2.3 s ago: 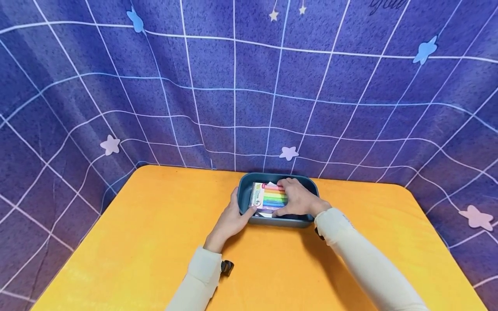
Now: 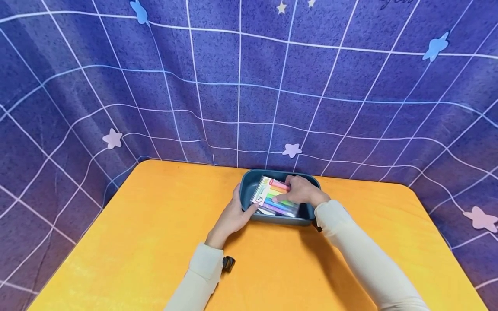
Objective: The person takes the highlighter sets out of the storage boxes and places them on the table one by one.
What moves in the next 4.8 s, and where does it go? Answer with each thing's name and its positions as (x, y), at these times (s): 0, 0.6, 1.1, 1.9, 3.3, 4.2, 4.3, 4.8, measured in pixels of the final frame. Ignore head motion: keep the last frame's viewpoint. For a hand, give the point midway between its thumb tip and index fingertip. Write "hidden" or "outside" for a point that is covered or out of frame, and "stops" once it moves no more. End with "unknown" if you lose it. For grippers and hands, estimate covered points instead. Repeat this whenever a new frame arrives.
clear pack of rainbow highlighters: (276, 198) (274, 198) (274, 198) (276, 196) (277, 190) (279, 185) stops
right hand: (274, 194) (270, 193) (272, 194) (272, 191) (276, 185) (278, 179) stops

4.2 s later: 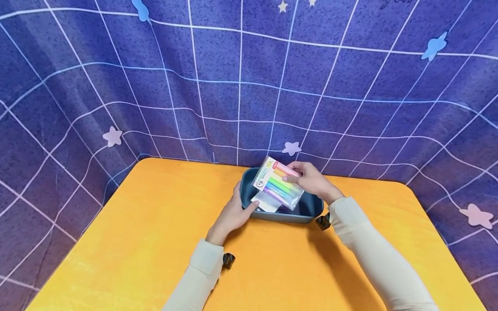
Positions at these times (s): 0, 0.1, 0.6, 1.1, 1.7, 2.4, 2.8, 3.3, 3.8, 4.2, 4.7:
clear pack of rainbow highlighters: (279, 183) (278, 183) (279, 183) (280, 184) (279, 189) (277, 194) (275, 197) (275, 206) (274, 218) (275, 224) (274, 232)
right hand: (278, 177) (278, 177) (279, 178) (280, 178) (279, 183) (278, 189) (276, 193) (276, 201) (275, 212) (276, 216) (276, 224)

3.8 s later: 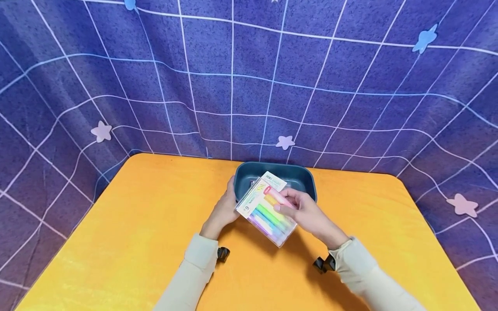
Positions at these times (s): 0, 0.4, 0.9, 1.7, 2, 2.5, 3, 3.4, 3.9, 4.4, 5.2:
clear pack of rainbow highlighters: (268, 213) (268, 218) (268, 226) (266, 235) (266, 239) (264, 243) (260, 248) (260, 249) (256, 247) (254, 244) (251, 242)
right hand: (269, 206) (270, 211) (270, 218) (266, 228) (267, 230) (265, 234) (261, 238) (260, 242) (257, 240) stops

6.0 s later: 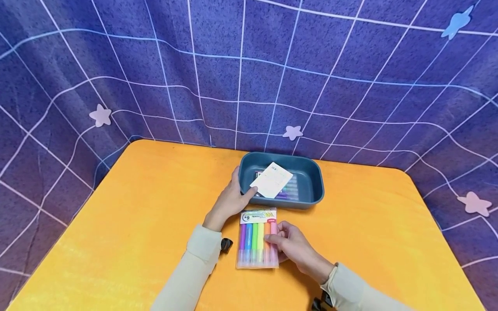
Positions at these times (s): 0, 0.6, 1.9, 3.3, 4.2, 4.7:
right hand: (262, 235) (262, 236) (268, 240) (267, 232) (269, 221) (269, 218)

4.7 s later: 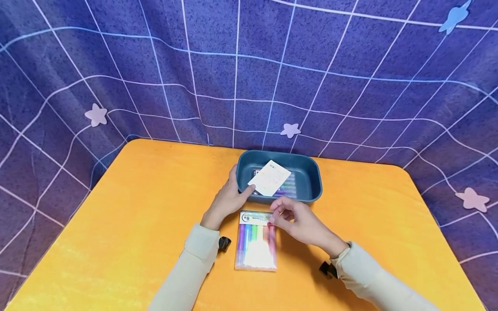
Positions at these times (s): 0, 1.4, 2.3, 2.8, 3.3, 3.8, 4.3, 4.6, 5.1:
right hand: (266, 216) (265, 207) (267, 199) (269, 194) (269, 190) (273, 178) (276, 164) (272, 161) (262, 160)

